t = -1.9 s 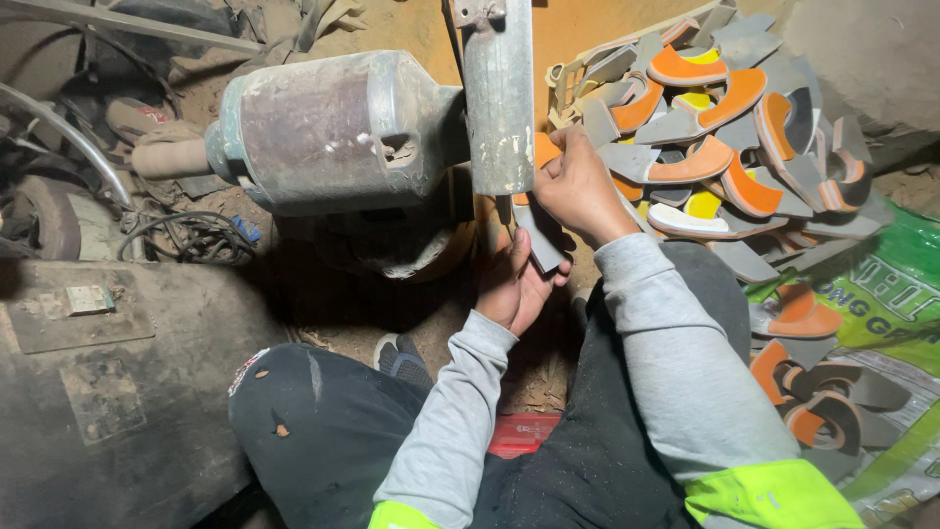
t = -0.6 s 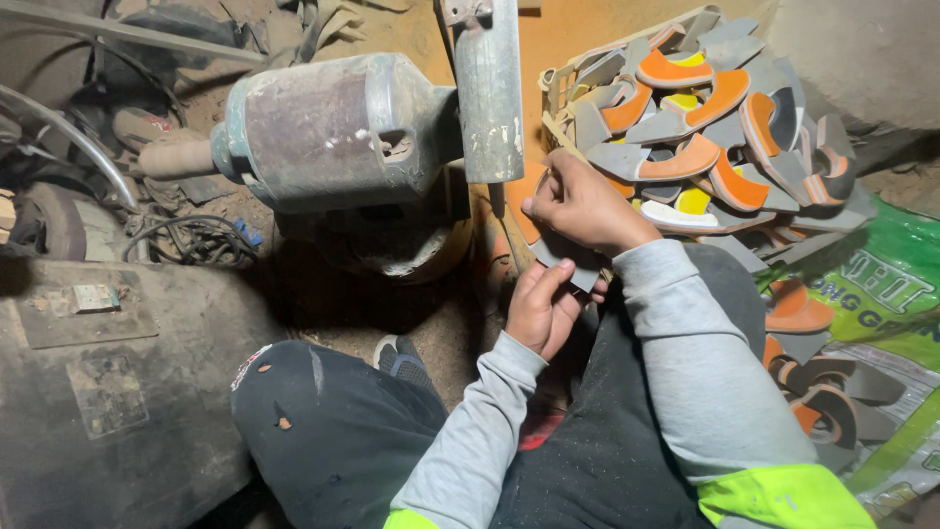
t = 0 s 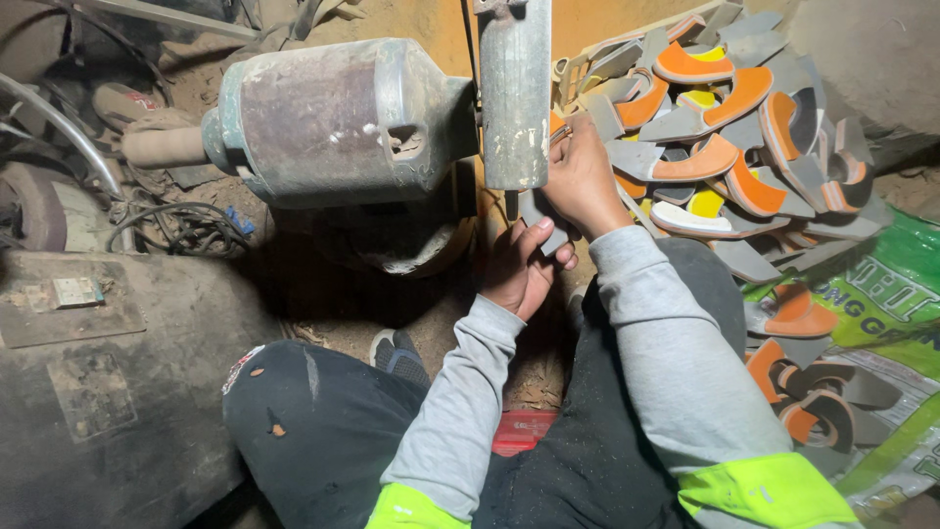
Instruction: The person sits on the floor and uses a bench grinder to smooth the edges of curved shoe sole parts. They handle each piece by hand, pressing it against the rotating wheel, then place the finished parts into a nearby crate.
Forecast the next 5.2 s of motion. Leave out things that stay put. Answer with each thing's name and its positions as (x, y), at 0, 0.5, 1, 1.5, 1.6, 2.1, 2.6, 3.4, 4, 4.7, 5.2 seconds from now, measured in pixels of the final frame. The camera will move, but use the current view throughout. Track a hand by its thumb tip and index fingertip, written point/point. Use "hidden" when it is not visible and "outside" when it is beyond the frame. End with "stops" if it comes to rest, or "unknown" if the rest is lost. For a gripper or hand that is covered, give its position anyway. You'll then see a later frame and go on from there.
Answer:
curved orange and gray sole piece: (535, 209) (570, 253) (518, 285) (500, 278) (501, 277) (534, 234) (533, 209) (527, 214) (515, 226) (525, 227) (527, 220)
left hand: (544, 223)/(551, 223) (621, 275)/(632, 271) (485, 320)/(488, 301) (497, 327)/(471, 270) (511, 335)/(476, 272) (523, 263)/(518, 275) (520, 244)/(507, 235) (514, 242)/(505, 232) (478, 253)/(479, 258) (506, 259)/(499, 247) (514, 249)/(511, 232)
right hand: (520, 151)/(561, 130) (547, 224)/(540, 180) (575, 300)/(557, 279) (561, 297)/(546, 287) (557, 289)/(554, 288) (558, 226)/(562, 182) (556, 195)/(570, 144) (552, 189)/(565, 141) (536, 207)/(558, 165) (546, 211)/(564, 171) (549, 192)/(567, 143)

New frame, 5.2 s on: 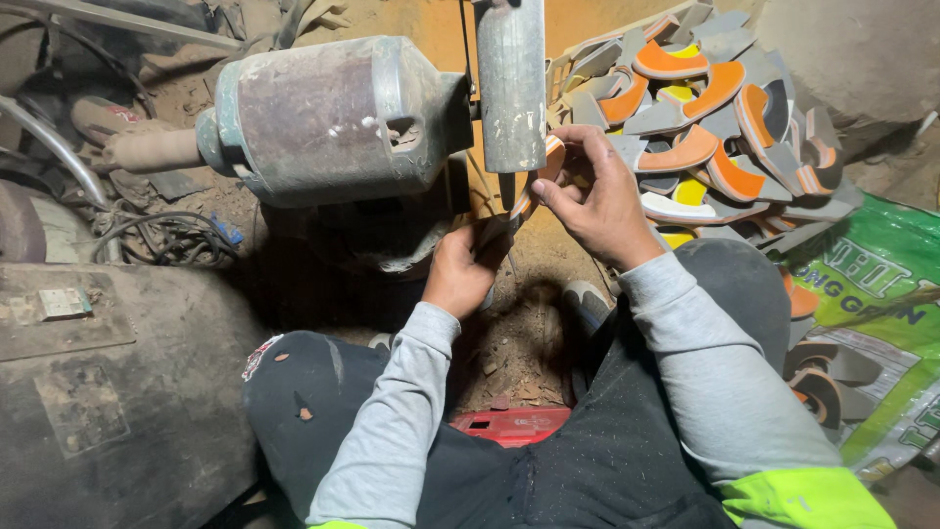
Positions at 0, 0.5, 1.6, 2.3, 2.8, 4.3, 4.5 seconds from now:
curved orange and gray sole piece: (519, 215) (519, 211) (496, 237) (517, 211) (503, 227) (519, 237) (510, 233)
left hand: (506, 244)/(502, 229) (506, 241)/(499, 231) (463, 268)/(469, 253) (506, 244)/(502, 224) (477, 258)/(481, 253) (480, 250)/(490, 240) (467, 235)/(477, 229)
right hand: (539, 186)/(554, 138) (536, 182)/(552, 137) (523, 227)/(541, 192) (537, 182)/(555, 133) (523, 202)/(542, 158) (554, 190)/(563, 176) (554, 186)/(562, 192)

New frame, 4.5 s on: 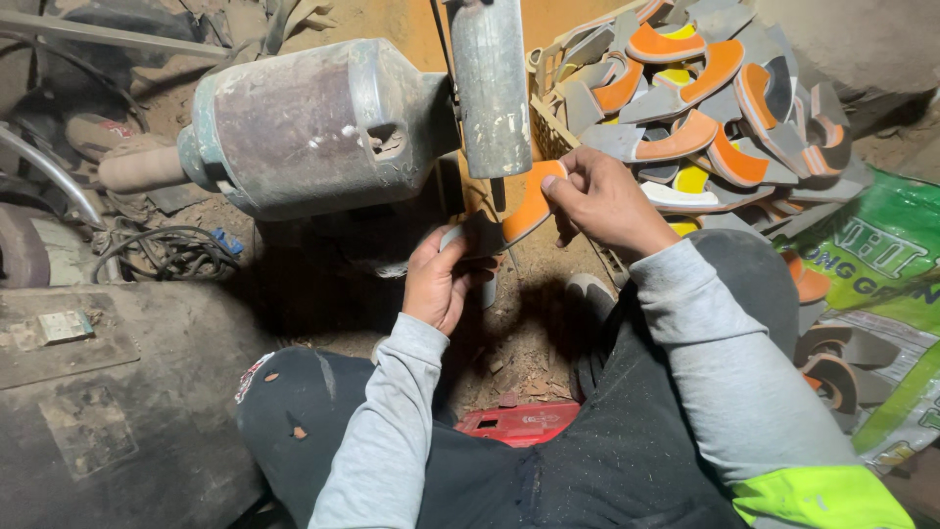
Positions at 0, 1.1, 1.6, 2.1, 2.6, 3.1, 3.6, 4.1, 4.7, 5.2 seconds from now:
curved orange and gray sole piece: (507, 231) (498, 232) (464, 260) (509, 227) (511, 219) (499, 226) (472, 264) (489, 235) (485, 242) (484, 250)
left hand: (463, 235)/(473, 228) (456, 232)/(466, 219) (420, 241)/(423, 229) (468, 236)/(477, 218) (472, 233)/(481, 214) (459, 238)/(466, 219) (438, 256)/(432, 236) (455, 241)/(459, 225) (452, 251)/(465, 241) (455, 264)/(452, 243)
right hand: (548, 181)/(558, 186) (534, 175)/(543, 182) (521, 254)/(526, 244) (549, 168)/(552, 175) (546, 153)/(550, 159) (534, 168)/(540, 174) (527, 241)/(533, 234) (542, 202)/(548, 213) (525, 198)/(531, 209) (537, 231)/(537, 222)

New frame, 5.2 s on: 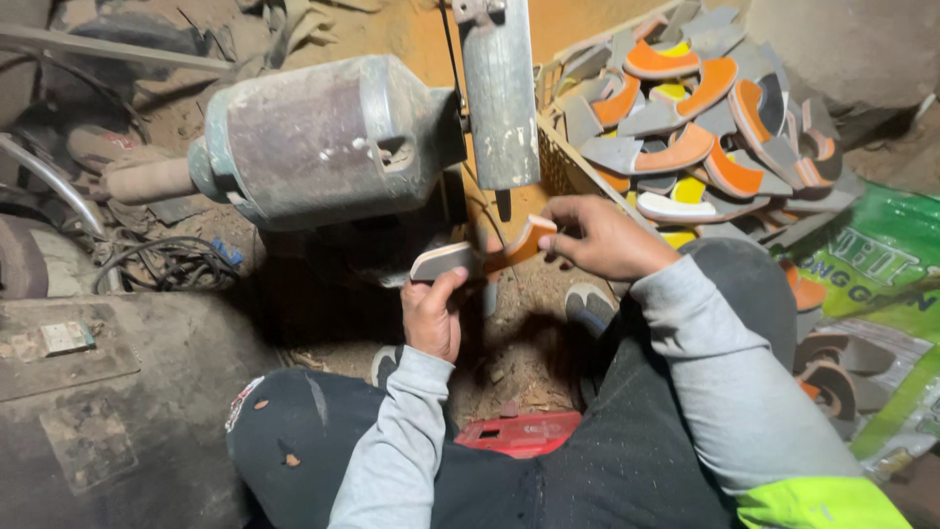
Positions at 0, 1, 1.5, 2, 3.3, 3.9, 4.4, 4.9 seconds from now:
curved orange and gray sole piece: (486, 262) (477, 270) (489, 243) (477, 266) (514, 227) (485, 255) (476, 251) (487, 248)
left hand: (457, 275)/(454, 254) (449, 275)/(452, 255) (462, 256)/(462, 237) (445, 269)/(447, 249) (468, 244)/(495, 236) (448, 265)/(464, 257) (450, 256)/(456, 251) (461, 251)/(477, 245)
right hand: (538, 243)/(538, 233) (529, 250)/(531, 249) (539, 208)/(534, 195) (525, 238)/(531, 234) (547, 173)/(557, 189) (525, 212)/(539, 219) (533, 244)/(535, 242) (531, 209)/(540, 221)

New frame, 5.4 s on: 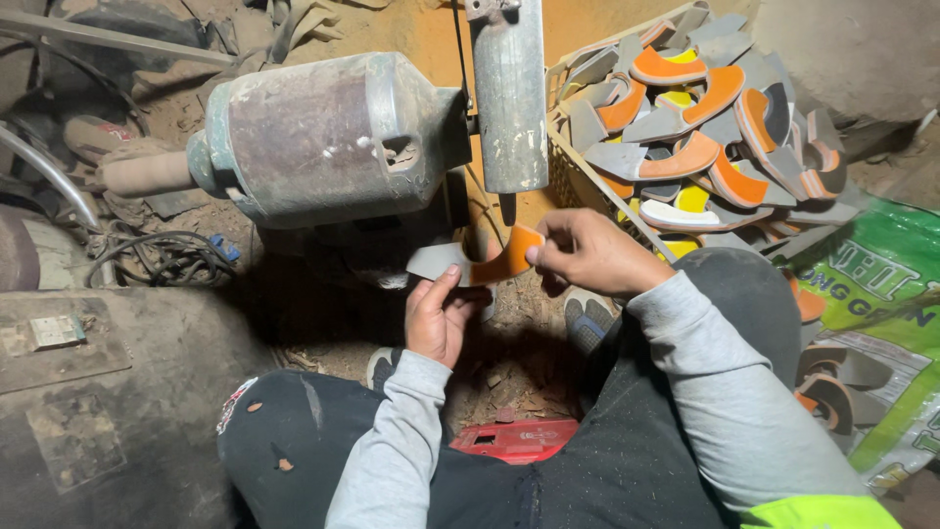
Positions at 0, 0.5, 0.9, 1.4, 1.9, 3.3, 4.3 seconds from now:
curved orange and gray sole piece: (476, 272) (500, 247) (519, 235) (517, 237) (504, 246) stops
left hand: (450, 268)/(461, 258) (474, 257)/(489, 244) (490, 254)/(517, 244) (488, 251)/(513, 245) (472, 258)/(500, 253) (475, 254)/(495, 240) (471, 254)/(494, 244)
right hand: (530, 253)/(541, 262) (558, 202)/(561, 206) (559, 175)/(565, 176) (553, 177)/(565, 179) (541, 193)/(550, 192) (551, 195)/(561, 198) (539, 195)/(544, 186)

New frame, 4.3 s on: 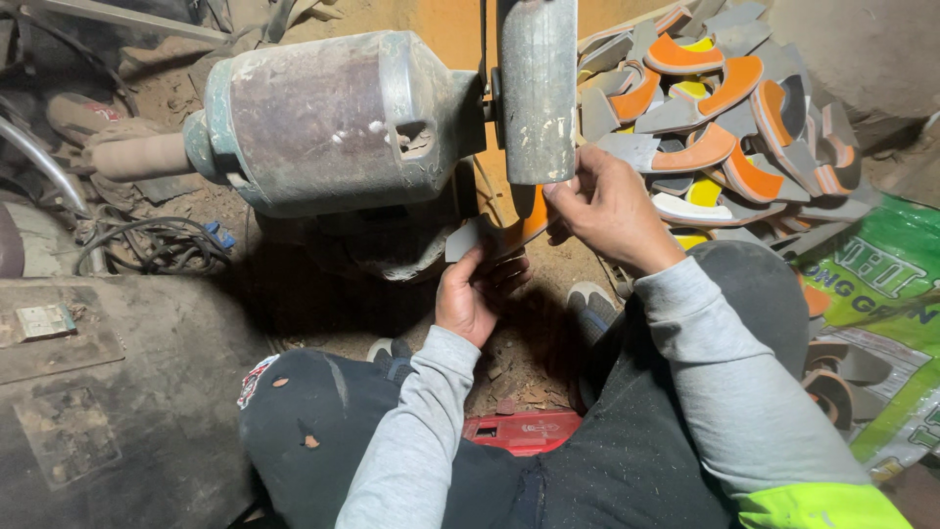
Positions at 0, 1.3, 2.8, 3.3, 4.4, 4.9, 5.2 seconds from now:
curved orange and gray sole piece: (505, 238) (490, 249) (485, 253) (506, 238) (487, 256) (498, 233) (492, 244)
left hand: (475, 245)/(499, 235) (467, 253)/(464, 233) (460, 251)/(466, 239) (486, 257)/(484, 232) (461, 255)/(461, 234) (475, 234)/(488, 216) (465, 244)/(478, 231)
right hand: (550, 185)/(554, 176) (552, 236)/(558, 223) (542, 256)/(547, 243) (567, 222)/(569, 197) (542, 244)/(550, 226) (552, 195)/(559, 180) (541, 214)/(550, 202)

